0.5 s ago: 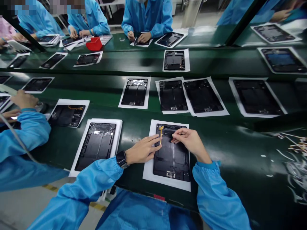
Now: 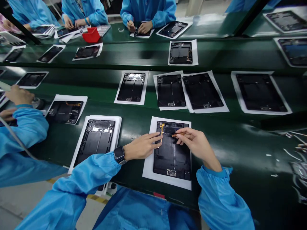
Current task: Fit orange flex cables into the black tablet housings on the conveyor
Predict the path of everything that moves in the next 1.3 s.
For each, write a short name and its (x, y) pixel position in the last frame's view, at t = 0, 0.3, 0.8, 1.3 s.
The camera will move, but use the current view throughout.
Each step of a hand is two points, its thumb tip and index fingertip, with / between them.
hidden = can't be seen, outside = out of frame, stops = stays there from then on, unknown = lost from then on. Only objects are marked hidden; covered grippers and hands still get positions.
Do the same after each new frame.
small dark-tipped orange flex cable: (175, 135) (175, 137) (158, 145) (157, 145)
left hand: (153, 148)/(162, 145) (153, 149)/(162, 146) (151, 155)/(160, 149) (151, 155)/(159, 150)
right hand: (177, 135)/(177, 134) (175, 138)/(175, 138) (163, 147)/(159, 146) (161, 147)/(158, 145)

